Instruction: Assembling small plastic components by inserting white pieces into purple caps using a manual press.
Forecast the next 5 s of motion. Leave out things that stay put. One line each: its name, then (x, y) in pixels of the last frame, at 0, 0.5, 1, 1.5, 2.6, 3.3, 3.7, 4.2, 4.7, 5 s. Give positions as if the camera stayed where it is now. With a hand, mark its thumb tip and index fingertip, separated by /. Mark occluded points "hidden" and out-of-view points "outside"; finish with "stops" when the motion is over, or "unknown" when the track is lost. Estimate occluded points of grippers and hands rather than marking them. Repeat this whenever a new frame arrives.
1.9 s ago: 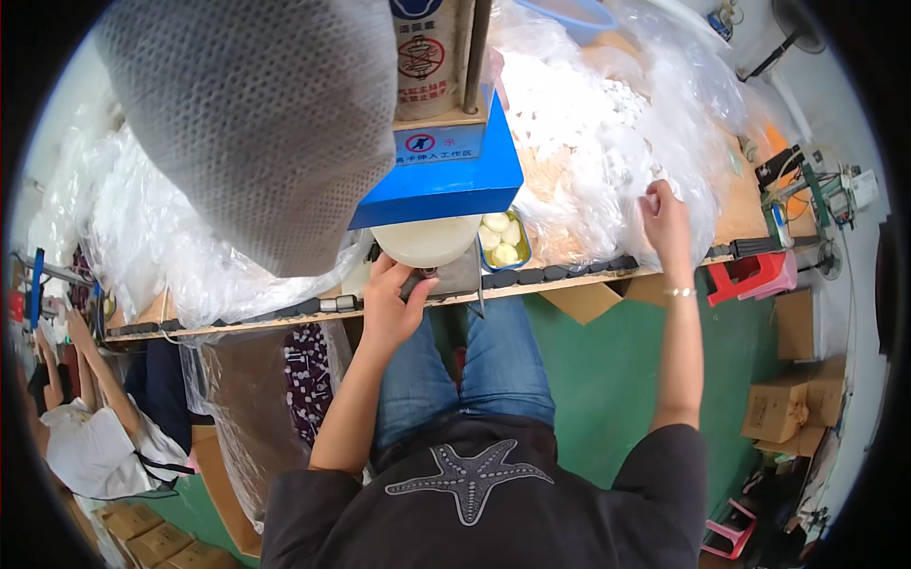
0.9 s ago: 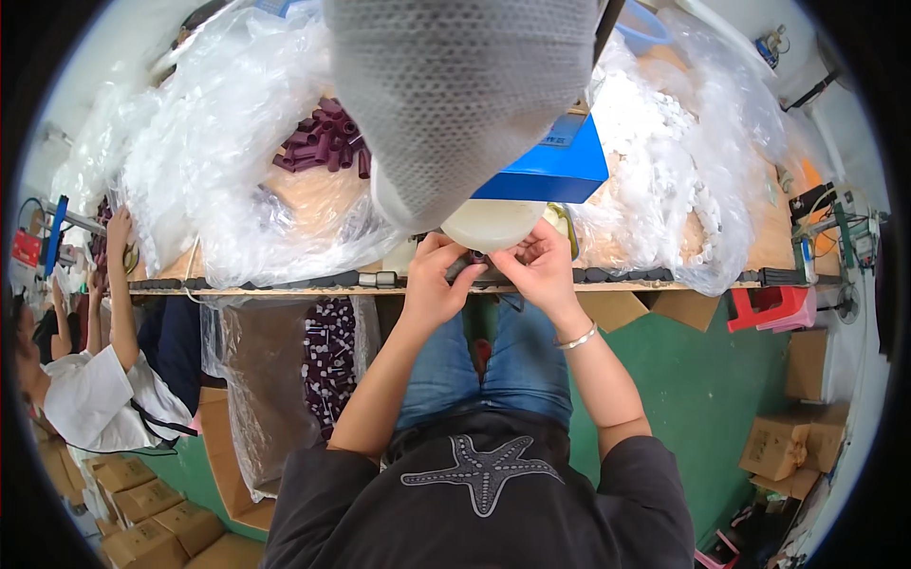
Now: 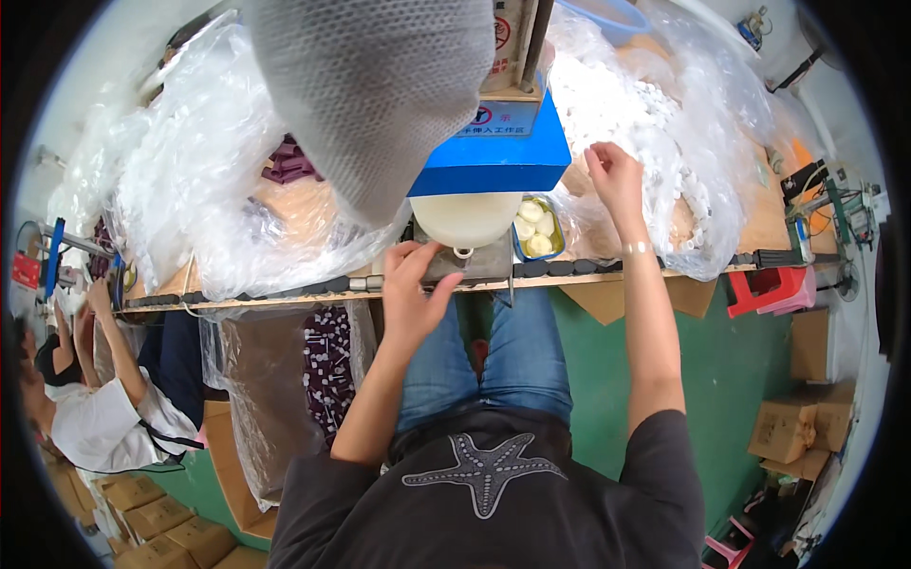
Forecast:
purple tube cap: (463, 256) (441, 256) hidden hidden hidden hidden hidden hidden hidden hidden
purple tube cap: hidden hidden hidden (320, 212) hidden (394, 268) (427, 257) (368, 242) (323, 247) (325, 249)
small white plastic insert: hidden hidden hidden hidden hidden (458, 258) (462, 260) (555, 288) (607, 304) hidden
left hand: (451, 275)/(436, 245) (452, 263)/(442, 243) (316, 239)/(300, 225) (335, 207)/(316, 204) (314, 259)/(306, 239) (399, 279)/(382, 251) (429, 270)/(416, 240) (375, 252)/(359, 226) (321, 253)/(310, 231) (326, 255)/(313, 234)
right hand: (585, 156)/(590, 154) (579, 145)/(588, 134) (578, 197)/(575, 189) (502, 252)/(501, 249) (620, 173)/(617, 168) (460, 259)/(462, 248) (467, 267)/(477, 262) (461, 254)/(461, 240) (605, 306)/(600, 313) (640, 294)/(639, 292)

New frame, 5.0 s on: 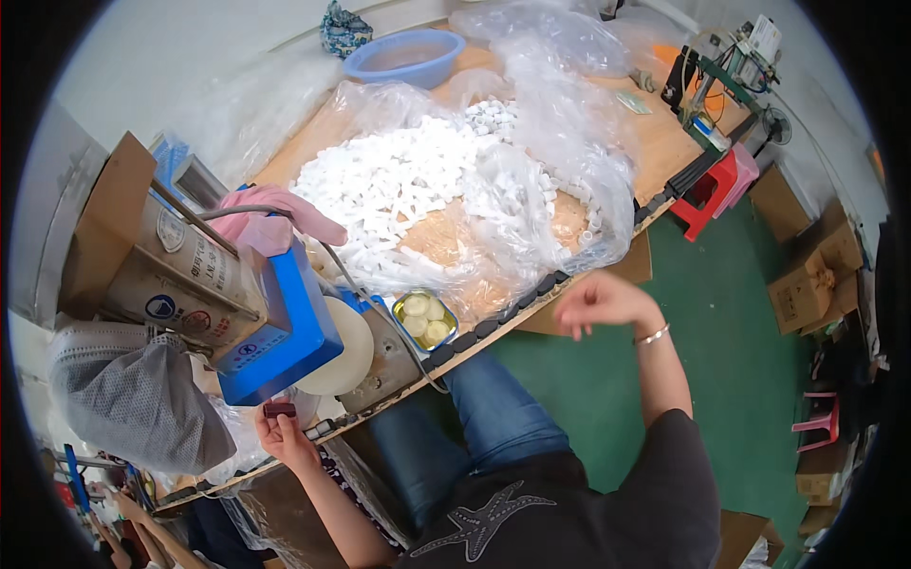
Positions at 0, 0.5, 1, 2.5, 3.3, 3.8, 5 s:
purple tube cap: (279, 410) (284, 405) (288, 407) (327, 398) (290, 400) hidden (298, 394)
clear plastic bag of white pieces: (477, 185) (476, 182) (463, 187) (452, 205) stops
left hand: (281, 415)/(265, 401) (286, 413)/(271, 399) (290, 413)/(273, 399) (335, 399)/(316, 381) (297, 403)/(278, 389) (306, 409)/(291, 398) (305, 399)/(289, 383)
right hand: (561, 312)/(563, 309) (547, 192)/(555, 179) (457, 232)/(463, 222) (386, 377)/(386, 369) (518, 339)/(519, 345) (393, 188)/(386, 170) (388, 375)/(376, 367)

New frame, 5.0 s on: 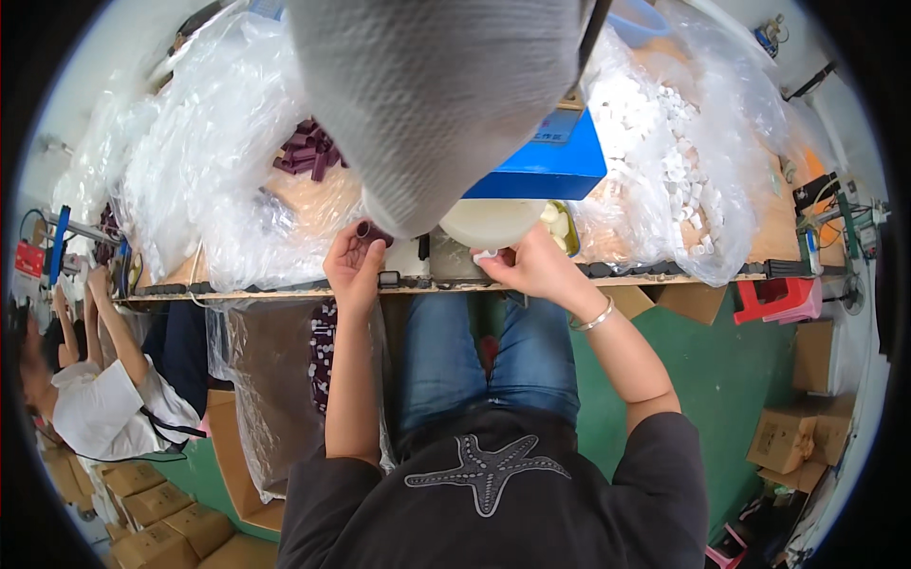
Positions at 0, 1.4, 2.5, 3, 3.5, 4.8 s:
purple tube cap: (374, 233) (390, 234) (466, 261) (466, 264) (479, 258) hidden
small white plastic insert: hidden hidden (555, 235) (482, 252) (479, 252) hidden
left hand: (378, 242)/(369, 218) (397, 246)/(388, 218) (476, 265)/(480, 244) (477, 266)/(479, 242) (469, 275)/(463, 244) (317, 238)/(305, 231)
right hand: (489, 260)/(479, 247) (676, 208)/(683, 203) (563, 239)/(560, 236) (491, 251)/(493, 229) (523, 284)/(524, 259) (616, 170)/(616, 158)

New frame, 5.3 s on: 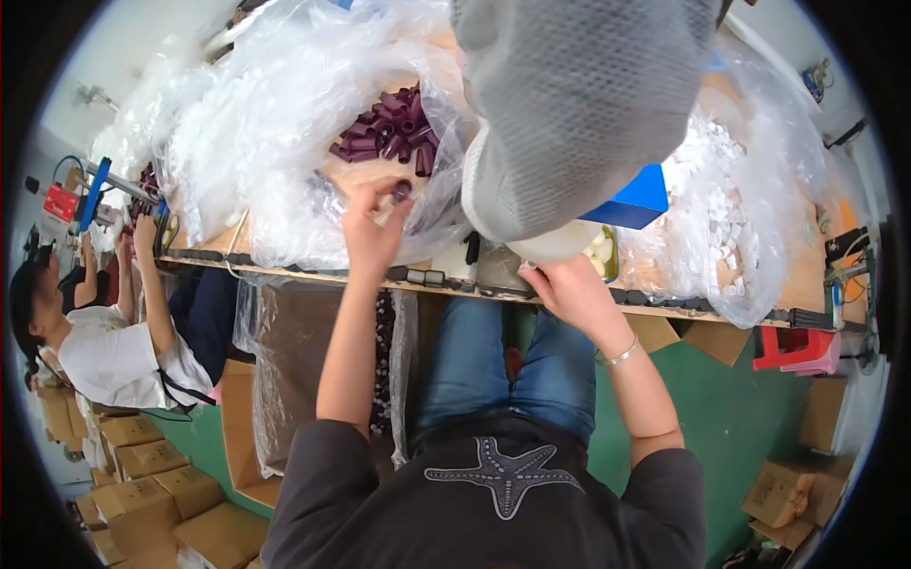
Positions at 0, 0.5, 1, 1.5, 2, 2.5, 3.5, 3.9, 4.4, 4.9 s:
purple tube cap: (400, 191) (502, 274) (504, 276) (512, 273) (508, 273) (508, 272) (513, 272) (509, 272) hidden hidden
left hand: (406, 201)/(395, 180) (525, 274)/(514, 253) (526, 271)/(518, 251) (531, 274)/(528, 255) (526, 273)/(523, 259) (528, 274)/(525, 259) (530, 273)/(531, 251) (526, 275)/(529, 250) (479, 296)/(467, 261) (526, 269)/(520, 248)
right hand: (527, 273)/(528, 260) (629, 295)/(638, 281) (708, 268)/(714, 263) (715, 274)/(717, 264) (734, 262)/(741, 254) (740, 255)/(742, 243) (538, 264)/(539, 250) (527, 274)/(531, 252) (615, 343)/(621, 322) (630, 189)/(637, 202)

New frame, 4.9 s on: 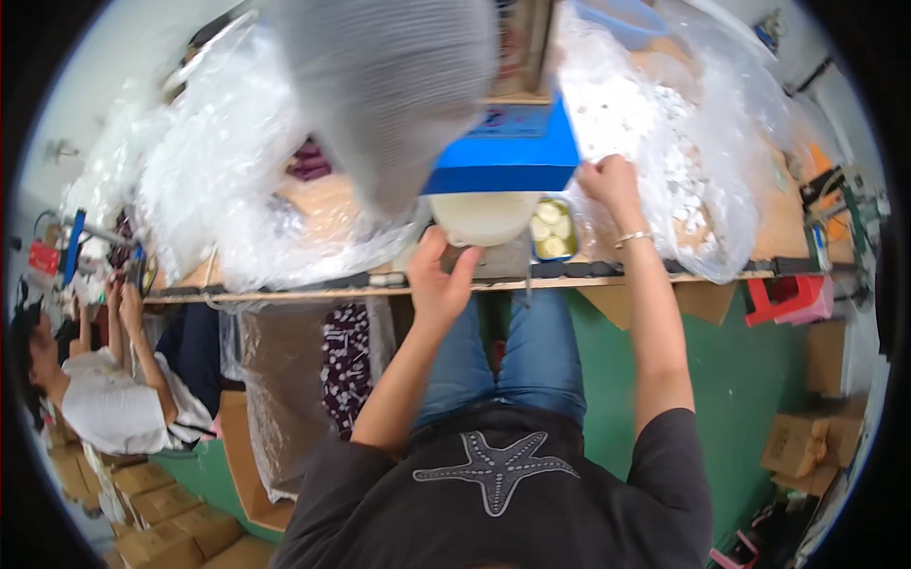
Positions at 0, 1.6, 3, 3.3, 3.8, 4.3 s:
purple tube cap: hidden (434, 246) (471, 264) stops
small white plastic insert: hidden hidden hidden (575, 237) (531, 243) (478, 249)
left hand: (483, 257)/(475, 238) (435, 259)/(433, 230) (484, 267)/(478, 245) stops
right hand: (583, 165)/(593, 176) (505, 280)/(510, 249) (695, 227)/(703, 216) (583, 241)/(580, 230) (533, 233)/(528, 215) (484, 252)/(485, 238)

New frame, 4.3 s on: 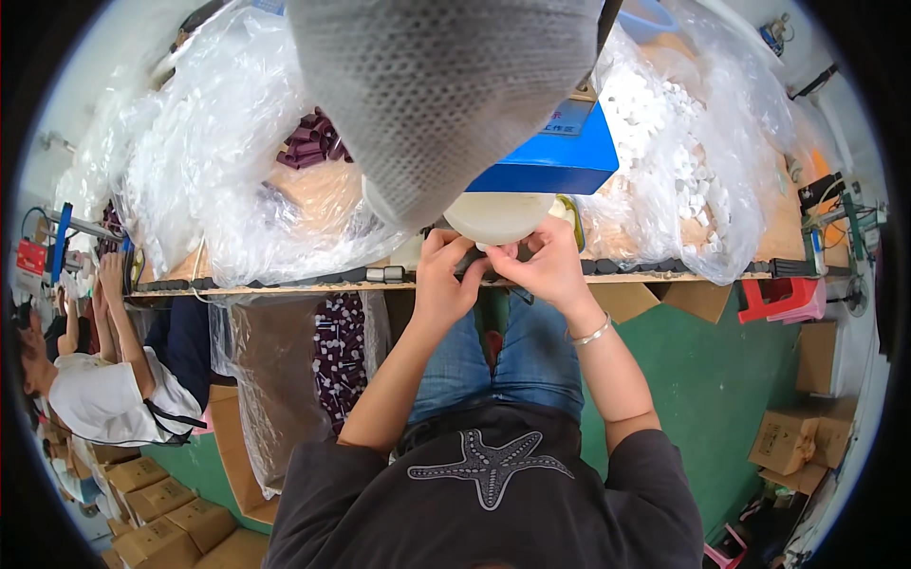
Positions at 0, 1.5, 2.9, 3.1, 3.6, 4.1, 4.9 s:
purple tube cap: (468, 259) (487, 243) hidden hidden hidden hidden hidden
purple tube cap: hidden hidden hidden (348, 168) (422, 248) (445, 249) (469, 260)
small white plastic insert: (483, 246) (496, 228) hidden hidden hidden hidden hidden
small white plastic insert: hidden hidden (561, 230) (485, 252) (484, 246) (490, 249) hidden
left hand: (484, 262)/(481, 235) (494, 255)/(484, 235) (372, 160)/(359, 148) (359, 184)/(353, 166) (427, 259)/(425, 231) (456, 265)/(447, 230) (491, 257)/(480, 237)
right hand: (488, 249)/(490, 235) (604, 156)/(599, 145) (567, 230)/(566, 218) (490, 250)/(498, 245) (484, 256)/(495, 255) (487, 264)/(497, 251) (704, 214)/(707, 208)

